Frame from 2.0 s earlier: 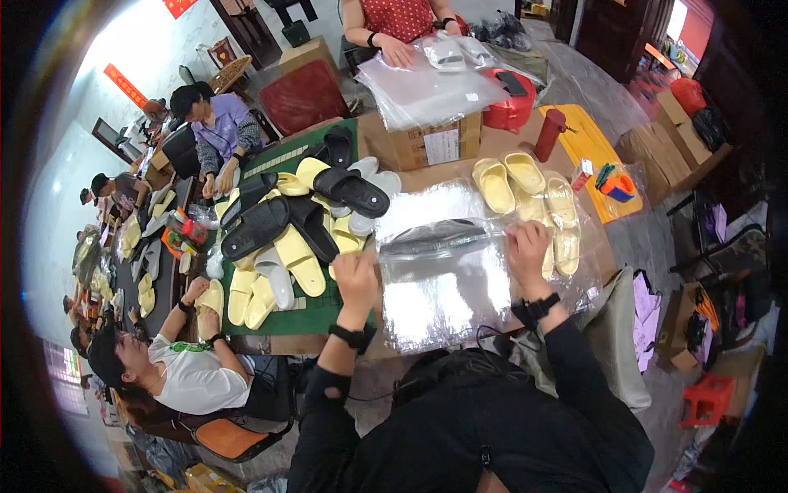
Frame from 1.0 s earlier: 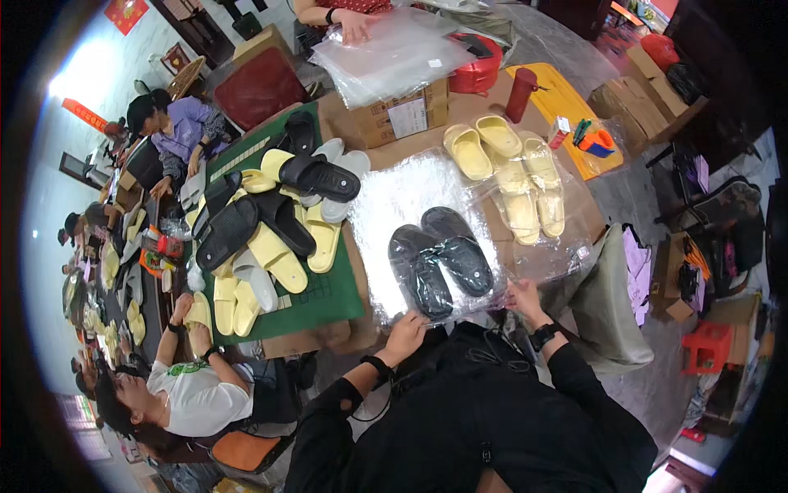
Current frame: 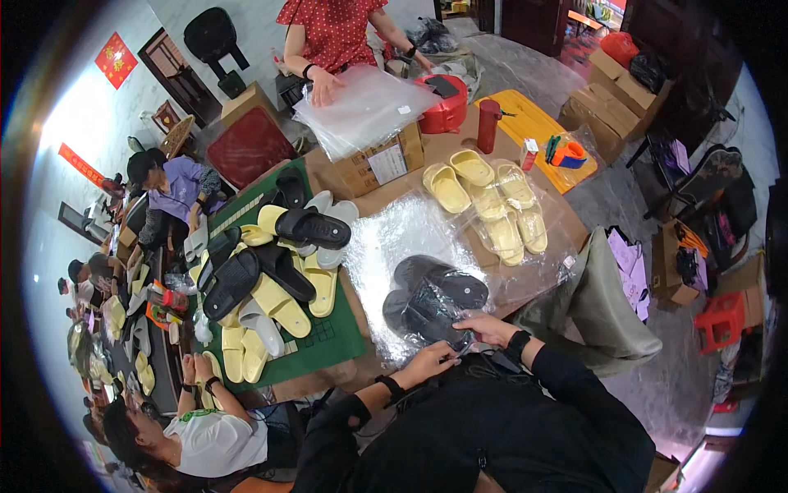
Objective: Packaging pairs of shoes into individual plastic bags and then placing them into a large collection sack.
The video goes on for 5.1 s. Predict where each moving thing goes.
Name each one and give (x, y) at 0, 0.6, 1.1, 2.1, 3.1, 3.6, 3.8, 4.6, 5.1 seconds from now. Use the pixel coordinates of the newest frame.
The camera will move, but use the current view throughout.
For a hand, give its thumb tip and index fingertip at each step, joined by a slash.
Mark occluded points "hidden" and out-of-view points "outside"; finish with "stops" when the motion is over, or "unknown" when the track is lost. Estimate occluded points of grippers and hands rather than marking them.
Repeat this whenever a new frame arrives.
bagged pair of black slippers: (435, 298) (441, 234) (473, 170) (478, 186) stops
black slipper: (232, 283) (232, 283) (232, 283) (232, 283) (222, 293) (246, 288) (237, 277) (332, 286) (379, 273)
left hand: (456, 361)/(455, 354) (443, 332)/(443, 313) (430, 338)/(427, 321) (434, 345)/(429, 321) (239, 293)/(210, 301) (251, 277)/(244, 286) (249, 263)/(245, 270) (333, 294)/(332, 287) (384, 300)/(382, 293)
right hand: (455, 324)/(451, 321) (464, 261)/(462, 251) (490, 198)/(486, 190) (458, 316)/(452, 299) (440, 321)/(436, 303) (441, 344)/(433, 326) (435, 336)/(429, 316) (371, 324)/(356, 287) (398, 291)/(390, 271)

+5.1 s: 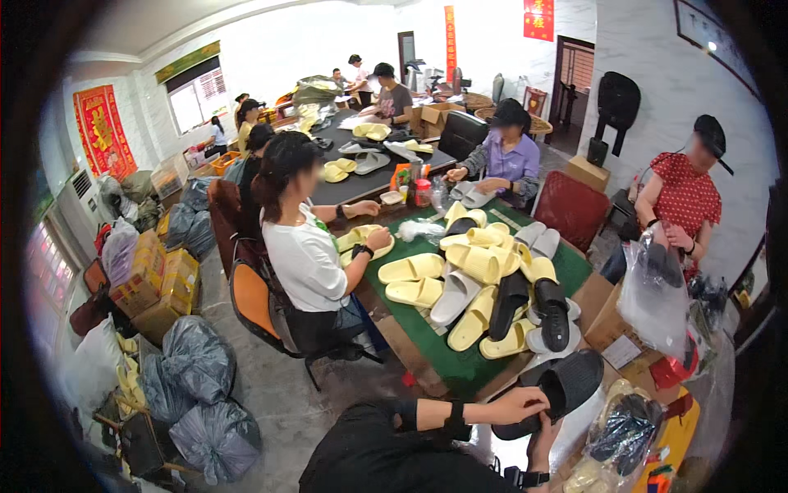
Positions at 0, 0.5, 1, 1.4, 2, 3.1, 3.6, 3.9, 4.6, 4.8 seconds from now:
black slipper: (554, 392) (546, 406) (548, 439) (560, 443) (541, 441) (541, 431) (561, 455) outside outside outside
black slipper: hidden (531, 378) (510, 416) (526, 418) (515, 411) (512, 413) (539, 459) outside outside outside
clear plastic bag: (560, 446) (560, 446) (560, 446) (560, 446) (560, 446) (560, 446) (560, 446) (560, 446) (554, 408) (554, 407)
left hand: (543, 408)/(547, 404) (514, 411)/(520, 377) (501, 425)/(508, 418) (518, 424)/(520, 418) (480, 431)/(482, 424) (462, 444)/(471, 439) (474, 450)/(489, 455) (471, 451)/(486, 448) (478, 444)/(482, 444) (493, 443)/(494, 439)
right hand: (543, 413)/(554, 399) (547, 428)/(557, 408) (552, 442)/(559, 435) (559, 453)/(577, 451) (548, 448)/(553, 443) (514, 421)/(532, 417) (558, 468)/(564, 460) outside outside outside

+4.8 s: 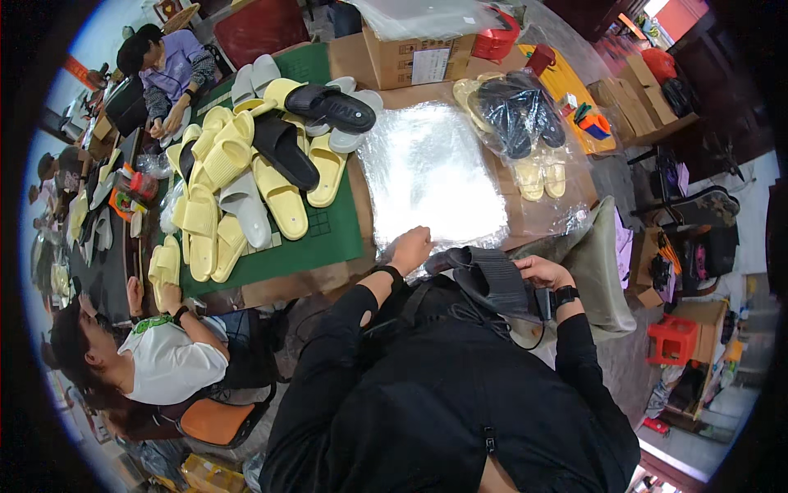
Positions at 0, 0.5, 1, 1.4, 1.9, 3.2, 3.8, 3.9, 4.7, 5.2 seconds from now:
black slipper: (495, 270) (492, 256) (480, 248) (488, 235) (506, 217) (496, 228) (475, 213) (474, 213) (490, 213) (471, 218)
black slipper: (489, 290) (491, 282) (490, 277) (497, 265) (478, 242) (493, 255) (473, 243) (468, 243) (478, 239) (469, 247)
left hand: (430, 245)/(426, 242) (441, 226)/(436, 225) (419, 210)/(419, 210) (436, 224)/(437, 221) (457, 234)/(457, 229) (418, 195)/(422, 187) (423, 195)/(427, 184) (426, 190)/(429, 181) (430, 210)/(432, 209) (408, 219)/(403, 212)
right hand: (515, 276)/(502, 270) (515, 266)/(504, 261) (511, 260)/(500, 257) (514, 246)/(504, 243) (497, 238)/(500, 232) (510, 239)/(505, 232) (494, 229)/(490, 221) (494, 229)/(490, 221) (503, 233)/(502, 225) (494, 236)/(491, 228)

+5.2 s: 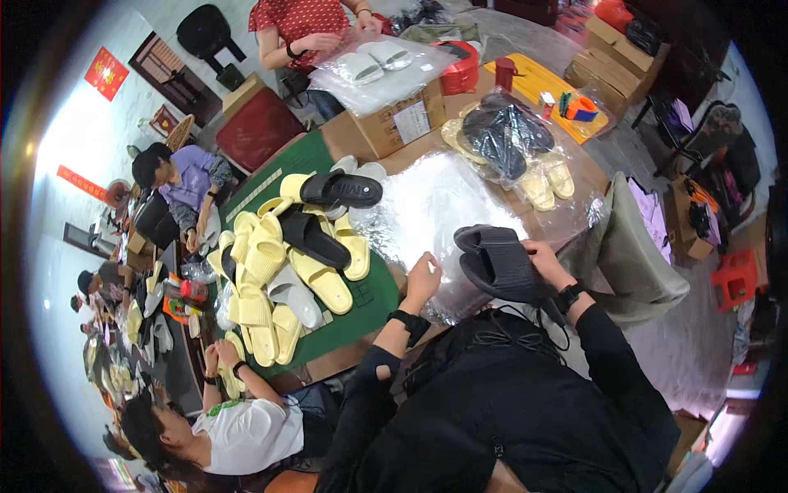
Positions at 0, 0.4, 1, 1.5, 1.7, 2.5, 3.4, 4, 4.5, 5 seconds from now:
black slipper: (495, 248) (510, 252) (515, 260) (531, 235) (516, 231) (468, 215) (455, 214) stops
black slipper: (500, 275) (514, 278) (524, 287) (511, 271) (498, 266) (430, 237) stops
large green woven sack: (628, 261) (628, 261) (628, 261) (628, 261) (628, 261) (628, 261) (628, 261) (628, 261) (648, 244) (633, 240)
left hand: (439, 267)/(433, 262) (464, 274)/(460, 247) (462, 254)/(462, 249) (475, 255)/(469, 238) (485, 258)/(479, 237) (496, 276)/(500, 251) (468, 300)/(471, 277) (530, 311)/(529, 299) (585, 288)/(582, 280) (578, 274)/(577, 273)
right hand: (519, 257)/(515, 250) (530, 258)/(525, 252) (540, 268)/(533, 259) (524, 259)/(523, 254) (513, 267)/(506, 257) (455, 247)/(454, 230) (505, 284)/(498, 265) (562, 363)/(567, 361) (651, 288)/(659, 275) (618, 274)/(623, 258)

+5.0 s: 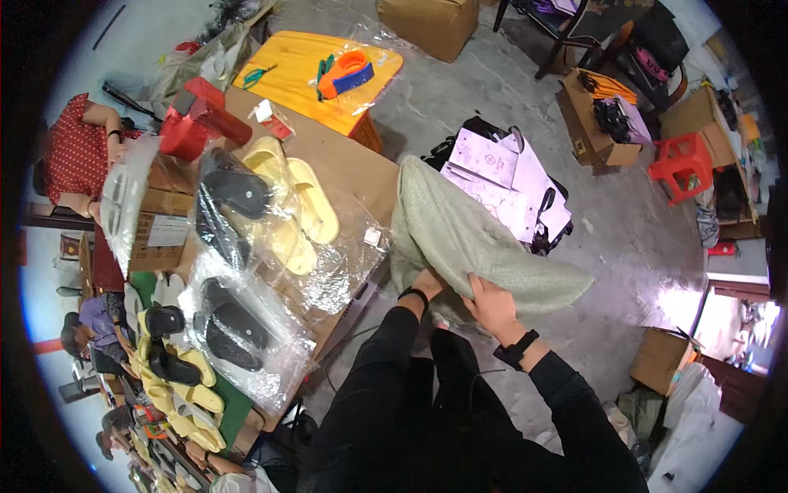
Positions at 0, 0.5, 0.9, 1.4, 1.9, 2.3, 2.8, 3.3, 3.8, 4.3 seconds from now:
bagged pair of black slippers: (229, 212) (229, 212) (229, 212) (229, 212) (229, 212) (237, 208) (216, 210) (347, 332) (442, 351) hidden
large green woven sack: (474, 246) (468, 289) (447, 346) (449, 337) (436, 320) (444, 292) (456, 296) (390, 377) (423, 331) (405, 323)
bagged pair of yellow slippers: (265, 173) (265, 173) hidden hidden hidden hidden hidden (337, 310) hidden hidden
left hand: (432, 279)/(435, 273) (392, 322)/(392, 313) (353, 342)/(359, 336) (387, 385)/(409, 376) (376, 399)/(385, 388) (392, 387)/(396, 370) (383, 393)/(390, 379) (382, 390)/(377, 382) (380, 393)/(399, 395) (374, 388)/(381, 367)
right hand: (457, 302)/(462, 277) (476, 294)/(483, 267) (414, 384)/(418, 358) (421, 409)/(424, 405) (331, 316)/(342, 294) (294, 212)/(336, 204) (255, 216)/(256, 214) (490, 360)/(499, 332) (463, 342)/(465, 340) (365, 303)/(368, 286)

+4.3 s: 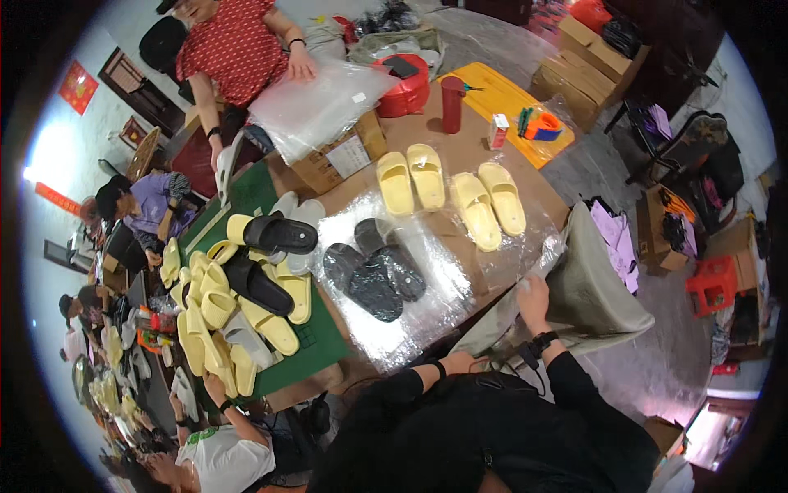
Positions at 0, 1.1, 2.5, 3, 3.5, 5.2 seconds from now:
large green woven sack: (576, 296) (589, 295) (587, 305) (563, 309) (571, 292) (571, 292)
bagged pair of yellow slippers: (410, 179) (455, 221) (556, 337) hidden hidden hidden
bagged pair of yellow slippers: (488, 205) (494, 198) (571, 330) hidden hidden hidden
left hand: (481, 373)/(489, 357) (467, 374)/(469, 371) (479, 379)/(490, 380) (477, 371)/(492, 363) (405, 367)/(410, 347) (385, 316)/(388, 315)
right hand: (521, 288)/(526, 277) (506, 219)/(519, 200) (588, 355)/(585, 348) (528, 372)/(527, 364) (439, 339)/(443, 349) (434, 258)/(426, 266)

